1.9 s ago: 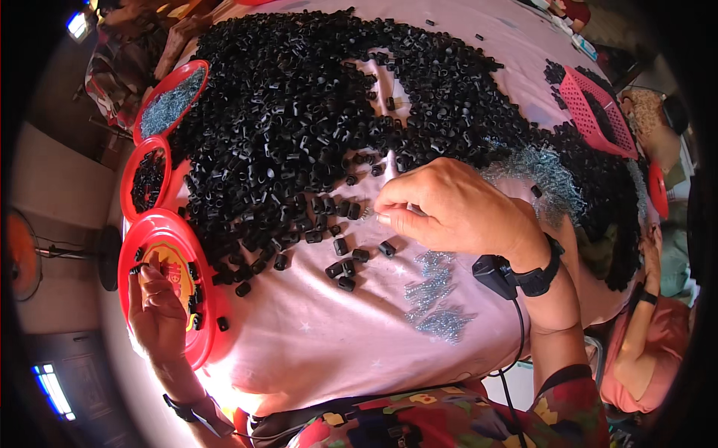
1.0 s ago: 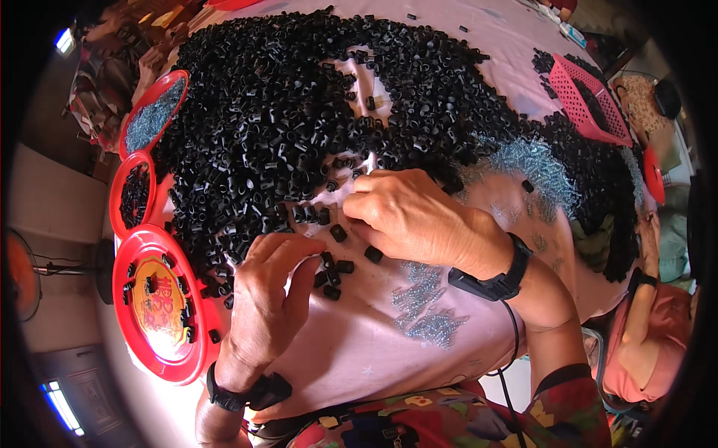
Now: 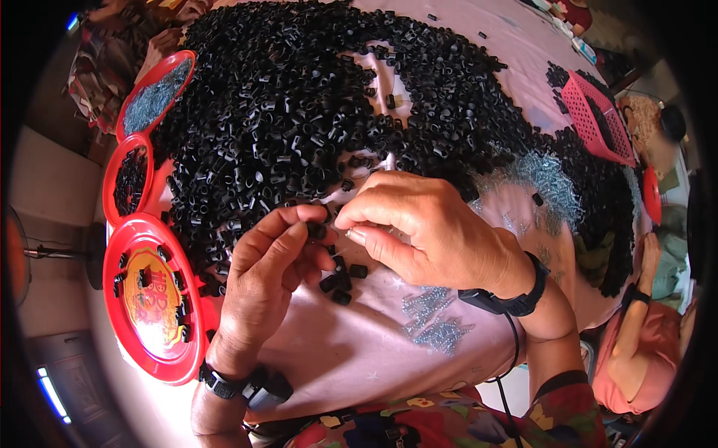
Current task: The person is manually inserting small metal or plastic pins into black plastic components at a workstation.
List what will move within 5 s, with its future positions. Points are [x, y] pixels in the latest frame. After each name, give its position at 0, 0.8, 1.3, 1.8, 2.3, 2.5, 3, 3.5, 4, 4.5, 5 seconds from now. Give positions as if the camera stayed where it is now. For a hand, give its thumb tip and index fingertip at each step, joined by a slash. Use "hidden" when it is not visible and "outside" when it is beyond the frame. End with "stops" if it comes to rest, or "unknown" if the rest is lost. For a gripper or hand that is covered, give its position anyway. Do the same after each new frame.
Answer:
black plastic barrel housing: [316, 231] [332, 242] [285, 215] [307, 223] [312, 225] [309, 225] [328, 238] [333, 240] [333, 240] [333, 240] [336, 246]
small black plastic plunger: hidden hidden hidden hidden [343, 239] [340, 225] [336, 234] [341, 234] [343, 233] [342, 233] [345, 241]
left hand: [296, 222]/[318, 209] [312, 239]/[336, 225] [261, 219]/[281, 199] [284, 225]/[308, 204] [293, 230]/[314, 207] [292, 228]/[312, 207] [319, 242]/[333, 221] [327, 247]/[333, 228] [327, 246]/[332, 226] [329, 246]/[332, 228] [335, 254]/[338, 239]
right hand: [357, 231]/[354, 224] [354, 236]/[322, 225] [359, 251]/[336, 239] [357, 256]/[353, 251] [361, 245]/[353, 233] [353, 231]/[338, 214] [353, 237]/[325, 223] [352, 236]/[336, 223] [355, 232]/[344, 220] [355, 233]/[346, 222] [355, 241]/[356, 235]

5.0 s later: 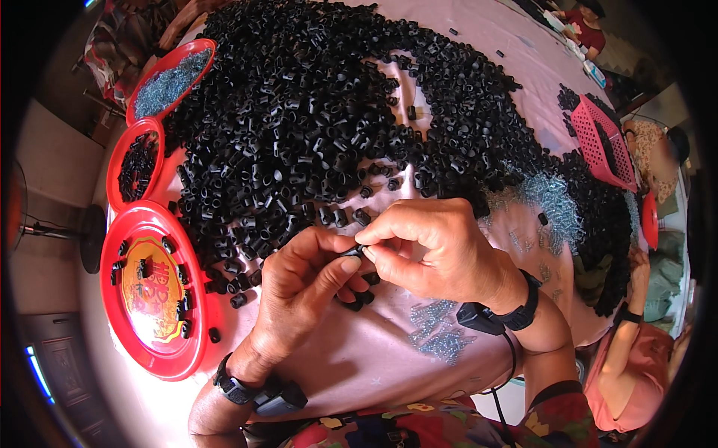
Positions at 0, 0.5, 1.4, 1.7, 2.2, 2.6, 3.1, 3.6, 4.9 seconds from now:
black plastic barrel housing: [352, 252] [355, 254] hidden hidden hidden [366, 255] [362, 254] [353, 249] [137, 242]
left hand: [350, 259]/[353, 244] [356, 263]/[357, 247] [355, 250]/[365, 245] [354, 249]/[368, 244] [350, 246]/[369, 252] [351, 254]/[376, 260] [339, 246]/[374, 253] [345, 255]/[360, 245] [126, 245]/[142, 232]
right hand: [372, 248]/[374, 242] [376, 251]/[370, 241] [370, 269]/[349, 236] [366, 273]/[348, 229] [366, 272]/[346, 225] [366, 268]/[357, 226] [357, 266]/[348, 222] [355, 269]/[345, 226] [366, 288]/[365, 284]

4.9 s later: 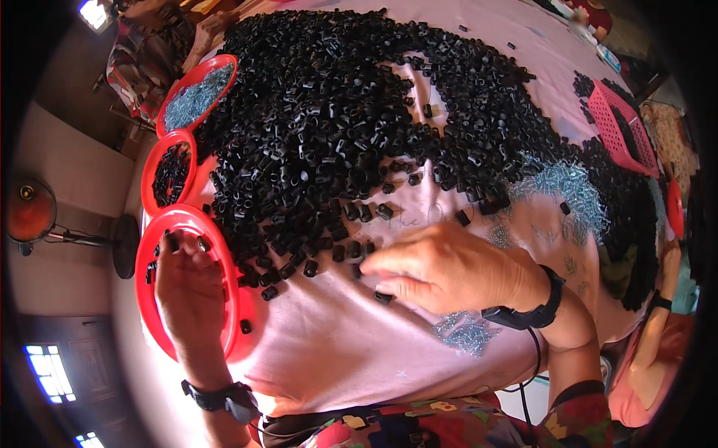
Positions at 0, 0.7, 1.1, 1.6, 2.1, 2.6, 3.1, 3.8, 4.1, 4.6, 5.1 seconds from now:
black plastic barrel housing: [172, 242] [181, 264] stops
black plastic barrel housing: hidden hidden hidden hidden hidden [384, 228] [385, 225] [388, 220] [349, 190] [354, 194] [374, 208]
left hand: [162, 246]/[177, 234] [345, 301]/[356, 280] [423, 294]/[445, 260] [420, 280]/[428, 264] [400, 239]/[389, 213] [372, 237]/[386, 208] [384, 244]/[390, 213] [383, 226]/[395, 209] [344, 196]/[357, 186] [349, 199]/[360, 189] [372, 212]/[381, 200]
right hand: [387, 278]/[386, 276] [439, 223]/[451, 229] [449, 206]/[466, 215] [445, 210]/[457, 217] [415, 239]/[403, 227] [419, 217]/[424, 208] [415, 222]/[419, 213] [413, 213]/[397, 198] [419, 203]/[402, 175] [412, 213]/[397, 197] [411, 203]/[398, 194]

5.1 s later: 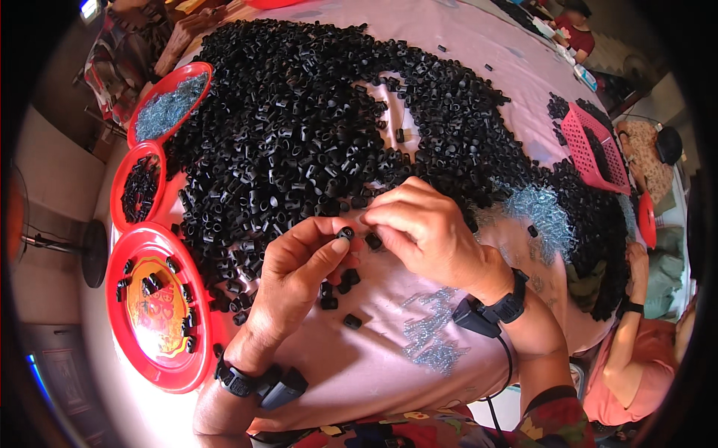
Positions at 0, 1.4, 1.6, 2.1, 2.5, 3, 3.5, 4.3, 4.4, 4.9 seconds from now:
black plastic barrel housing: [346, 234] [354, 244] [356, 247] [363, 252] [361, 248] hidden hidden [366, 256] [364, 257] [364, 247]
left hand: [344, 239]/[352, 226] [354, 254]/[357, 236] [356, 257]/[357, 242] [362, 263]/[358, 250] [362, 259]/[357, 248] [354, 246]/[365, 249] [351, 247]/[370, 248] [346, 249]/[373, 252] [346, 251]/[372, 248] [340, 239]/[356, 244]
right hand: [382, 228]/[370, 220] [379, 237]/[367, 224] [378, 244]/[371, 232] [379, 246]/[377, 241] [376, 246]/[369, 237] [368, 262]/[354, 234] [366, 269]/[354, 232] [366, 263]/[354, 227] [363, 265]/[352, 227] [363, 261]/[357, 222]

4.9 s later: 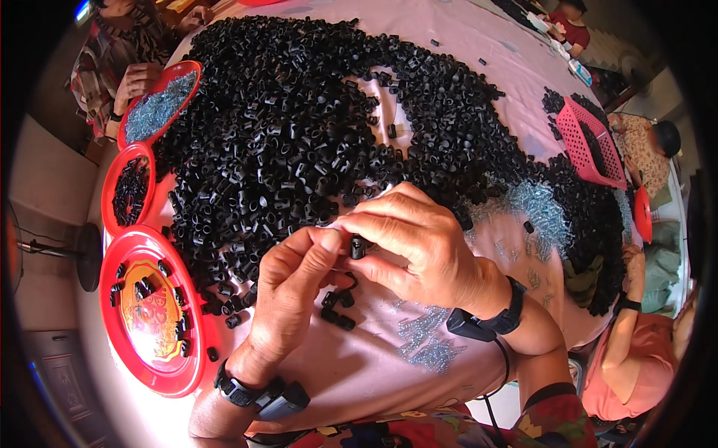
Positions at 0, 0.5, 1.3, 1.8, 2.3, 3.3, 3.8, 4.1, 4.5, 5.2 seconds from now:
black plastic barrel housing: [357, 248] [368, 249] [269, 222] [186, 275] [142, 307] stops
small metal spring: hidden hidden hidden hidden hidden [366, 248] [362, 249] [355, 242] [357, 251] [347, 243]
left hand: [331, 239]/[349, 244] [324, 235]/[349, 243] [256, 233]/[284, 236] [108, 297]/[112, 285] [278, 275]/[286, 255] [350, 263]/[348, 245] [356, 265]/[352, 242] [350, 260]/[349, 236] [358, 268]/[354, 246] [350, 259]/[348, 234]
right hand: [356, 261]/[349, 221] [358, 271]/[343, 219] [371, 257]/[385, 233] [393, 287]/[407, 284] [397, 251]/[403, 250] [381, 245]/[378, 236] [381, 249]/[368, 239] [380, 238]/[361, 221] [368, 251]/[357, 239] [403, 217]/[387, 206]

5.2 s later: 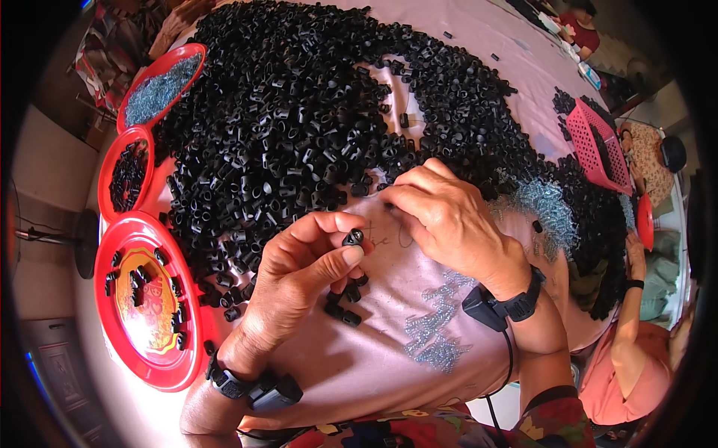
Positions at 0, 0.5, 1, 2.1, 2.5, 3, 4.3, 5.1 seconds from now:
black plastic barrel housing: [353, 239] [357, 239] [357, 245] [358, 240] [359, 243] [363, 248] [359, 242] [367, 243]
small black plastic plunger: [388, 205] [380, 220] [367, 243] [369, 236] [369, 240] [372, 244] hidden hidden
left hand: [358, 252]/[357, 225] [359, 252]/[361, 225] [362, 255]/[362, 234] [357, 250]/[357, 229] [360, 253]/[361, 235] [362, 258]/[362, 239] [358, 251]/[359, 239] [362, 250]/[371, 243]
right hand: [413, 209]/[396, 198] [390, 224]/[378, 212] [381, 239]/[359, 224] [385, 238]/[371, 222] [387, 241]/[374, 228] [386, 248]/[387, 236] [376, 254]/[364, 229] [371, 265]/[357, 220]

